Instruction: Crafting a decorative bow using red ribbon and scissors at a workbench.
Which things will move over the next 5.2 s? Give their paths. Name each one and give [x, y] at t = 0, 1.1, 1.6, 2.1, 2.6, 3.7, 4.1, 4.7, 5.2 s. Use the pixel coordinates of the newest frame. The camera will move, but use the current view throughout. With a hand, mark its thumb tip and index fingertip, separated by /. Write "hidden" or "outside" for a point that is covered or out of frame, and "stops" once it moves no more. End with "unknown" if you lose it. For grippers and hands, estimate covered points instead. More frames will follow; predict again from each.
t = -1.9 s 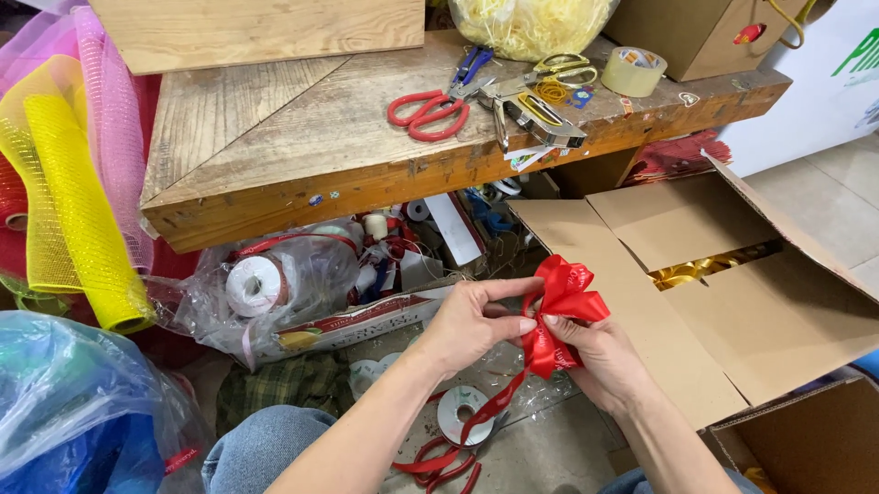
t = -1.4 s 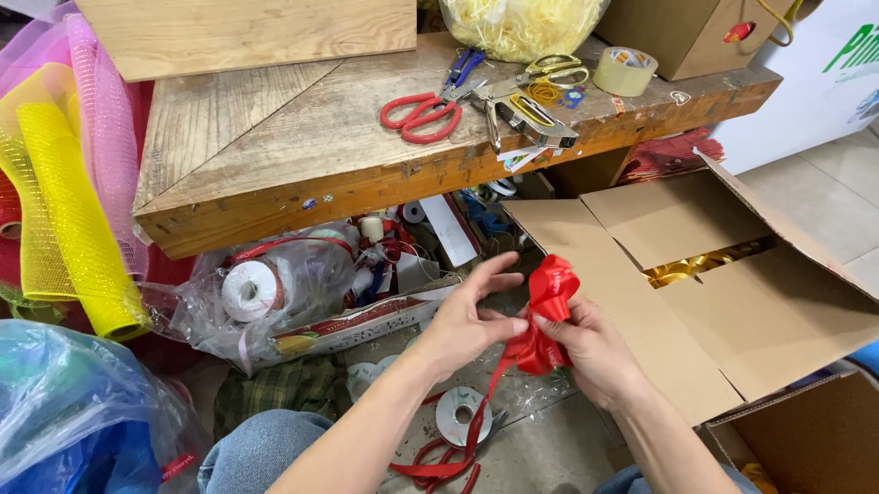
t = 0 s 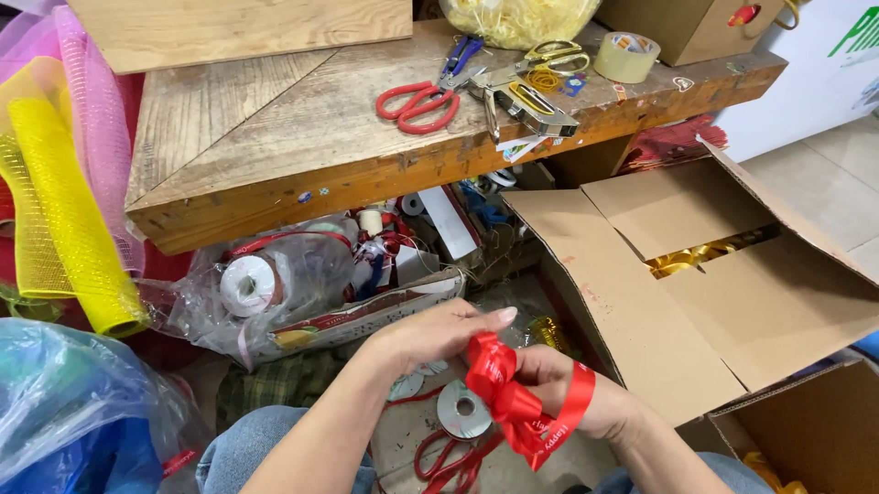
left hand: [516, 313]/[472, 353] [495, 297]/[494, 289] [512, 320]/[515, 261] [519, 324]/[525, 266] [511, 318]/[520, 258] [524, 308]/[524, 303] [518, 303]/[514, 297] [517, 304]/[518, 299] [531, 312]/[523, 299]
right hand: [501, 409]/[488, 402] [545, 315]/[534, 309] [551, 304]/[536, 291] [548, 305]/[535, 294] [539, 310]/[525, 299] [531, 304]/[526, 295] [524, 313]/[525, 297] [525, 306]/[523, 300] [533, 297]/[530, 290]

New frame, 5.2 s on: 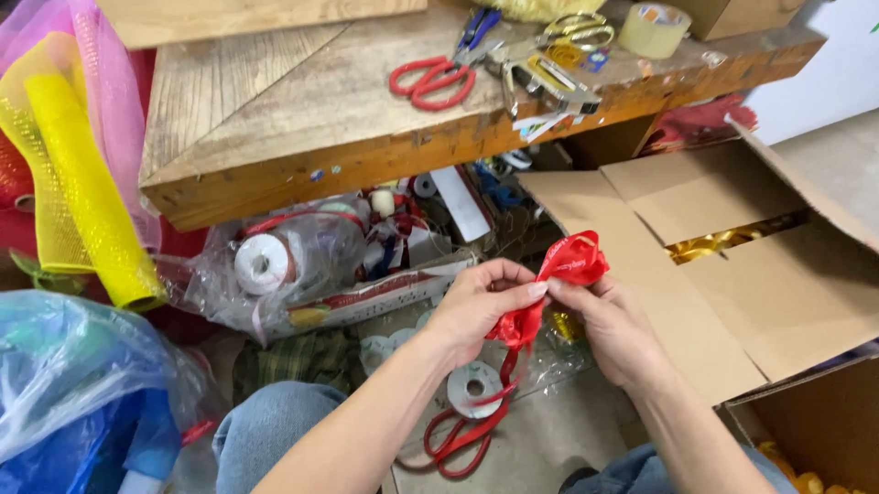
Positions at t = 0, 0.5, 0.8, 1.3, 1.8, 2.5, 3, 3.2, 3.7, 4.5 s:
red-handled scissors with short blades: [438, 78] [438, 78] [438, 78] [438, 78] [438, 78] [438, 78] [438, 78] [438, 78] [438, 78] [431, 100]
spool of gold twist tie: [564, 325] [564, 325] [564, 325] [564, 325] [555, 313] [557, 320] [552, 312] [545, 311] [527, 309] [527, 309]
left hand: [547, 296]/[539, 283] [486, 242]/[478, 231] [426, 206]/[421, 198] [385, 205]/[381, 198] [410, 212]/[406, 206] [409, 214]/[404, 206] [407, 210]/[403, 207] [409, 217]/[406, 211] [392, 221]/[389, 209] [305, 182]/[302, 176]
right hand: [548, 281]/[545, 274] [525, 301]/[522, 293] [535, 367]/[534, 361] [512, 351]/[521, 335] [554, 325]/[558, 328] [570, 322]/[583, 305] [534, 304]/[531, 320] [521, 254]/[518, 267] [494, 156]/[492, 195] [424, 110]/[437, 110]

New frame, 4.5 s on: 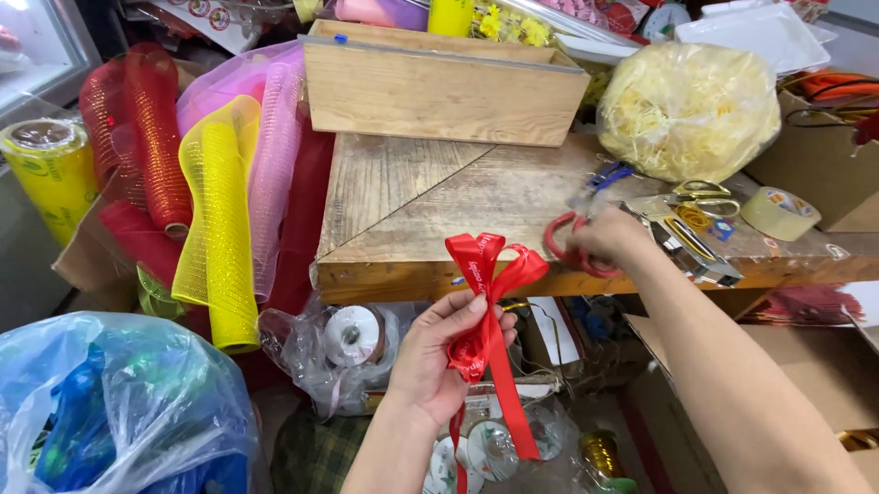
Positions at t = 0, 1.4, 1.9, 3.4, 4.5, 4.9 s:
red-handled scissors with short blades: [577, 240] [686, 423] [570, 222] [603, 239] stops
gold twist tie: hidden hidden hidden [653, 435] [631, 433] [648, 438]
left hand: [483, 306]/[479, 298] [532, 339]/[530, 327] [519, 321]/[520, 314] [640, 427]/[619, 414] [638, 431]/[630, 428] [641, 446]/[636, 433]
right hand: [570, 249]/[584, 252] [668, 413]/[649, 399] [567, 233]/[583, 208] [665, 453]/[662, 463] [667, 472]/[664, 451] [675, 462]/[664, 451]

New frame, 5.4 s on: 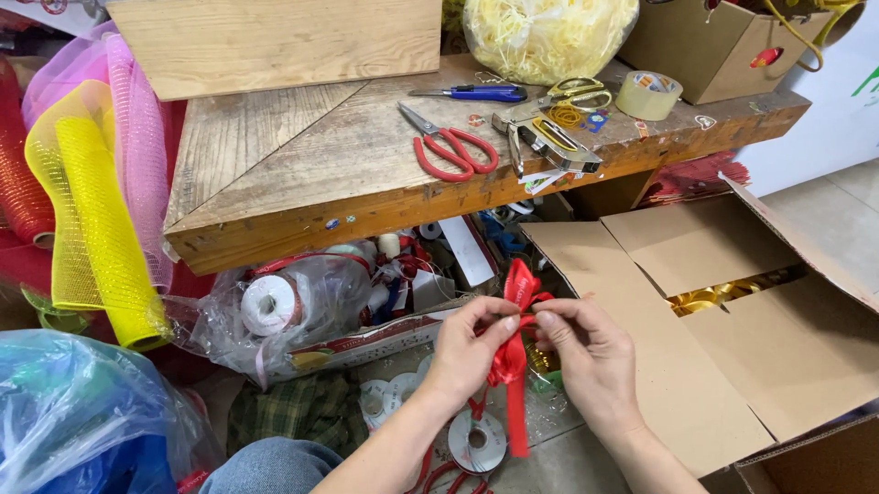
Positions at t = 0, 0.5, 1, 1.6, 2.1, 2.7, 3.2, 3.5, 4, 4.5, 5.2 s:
gold twist tie: [527, 318] [516, 301] [521, 317] [535, 330] [527, 309] [538, 339] [522, 329] [545, 319] [516, 319] [532, 337] [536, 330]
left hand: [515, 321]/[520, 313] [501, 304]/[501, 294] [516, 316]/[516, 305] [526, 339]/[532, 334] [508, 318]/[506, 315] [518, 335]/[522, 334] [516, 332]/[510, 328] [517, 330]/[514, 329] [514, 330]/[512, 323] [503, 347]/[502, 338] [504, 341]/[504, 333]
right hand: [543, 316]/[539, 308] [530, 330]/[526, 313] [539, 328]/[534, 326] [546, 308]/[548, 313] [549, 319]/[560, 297] [540, 325]/[537, 328] [531, 331]/[524, 325] [537, 325]/[534, 327] [526, 326]/[525, 314] [644, 294]/[646, 293] [701, 359]/[704, 363]

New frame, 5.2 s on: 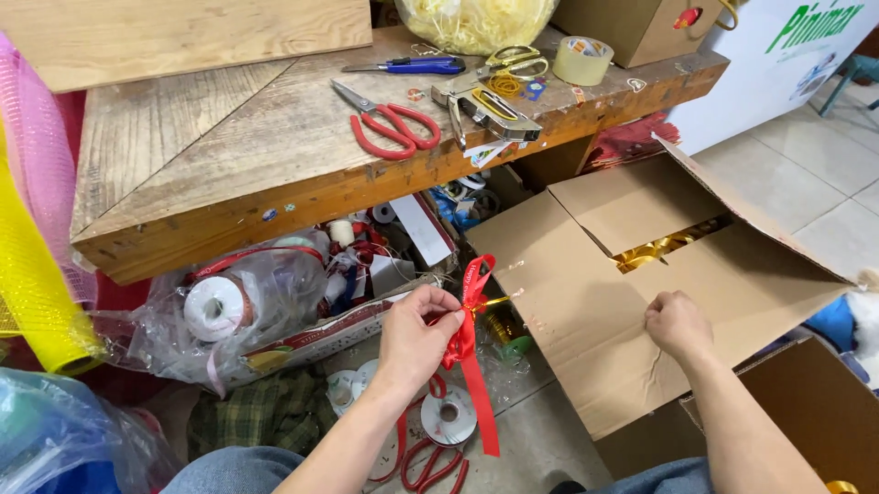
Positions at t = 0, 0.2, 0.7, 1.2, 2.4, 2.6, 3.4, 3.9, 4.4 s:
gold twist tie: [490, 302] [489, 293] [477, 297] hidden [503, 323] [498, 318] [483, 301] hidden hidden
left hand: [460, 317]/[460, 309] [457, 309]/[466, 301] [466, 308]/[469, 297] [492, 307]/[467, 281] [466, 280]/[417, 266] [500, 323]/[467, 303] [485, 339]/[477, 304] [477, 342]/[475, 312] [487, 309]/[473, 287]
right hand: [646, 311]/[649, 314] [630, 290]/[638, 291] [518, 300]/[514, 288] [514, 314]/[507, 298] [513, 295]/[508, 295] [502, 301]/[495, 297] [506, 315]/[502, 284] [499, 321]/[488, 288] [503, 301]/[499, 300]

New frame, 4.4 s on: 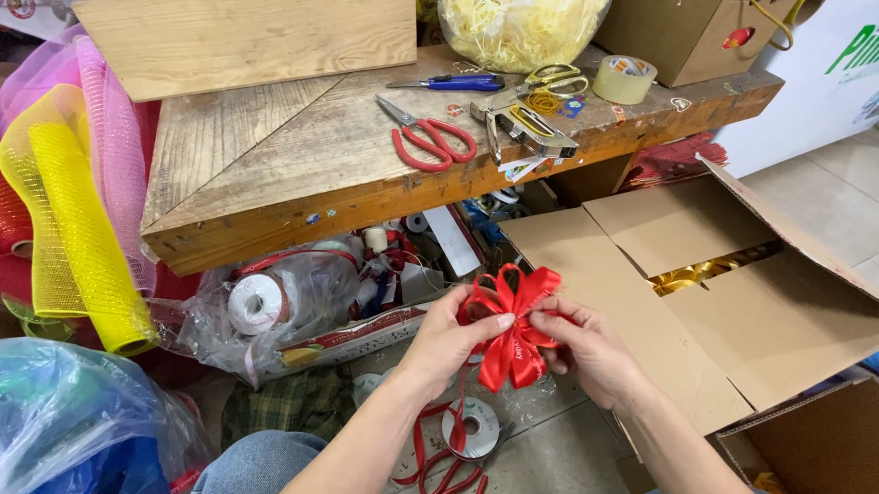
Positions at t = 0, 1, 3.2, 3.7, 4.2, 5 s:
red-handled scissors with long blades: [457, 472] [457, 472] outside [499, 458] [554, 383] [526, 374]
left hand: [516, 321]/[503, 298] [487, 327]/[486, 311] [419, 292]/[424, 245] [427, 298]/[430, 246] [446, 302]/[445, 230] [473, 318]/[475, 243]
right hand: [532, 314]/[528, 313] [581, 277]/[582, 270] [446, 490]/outside unknown

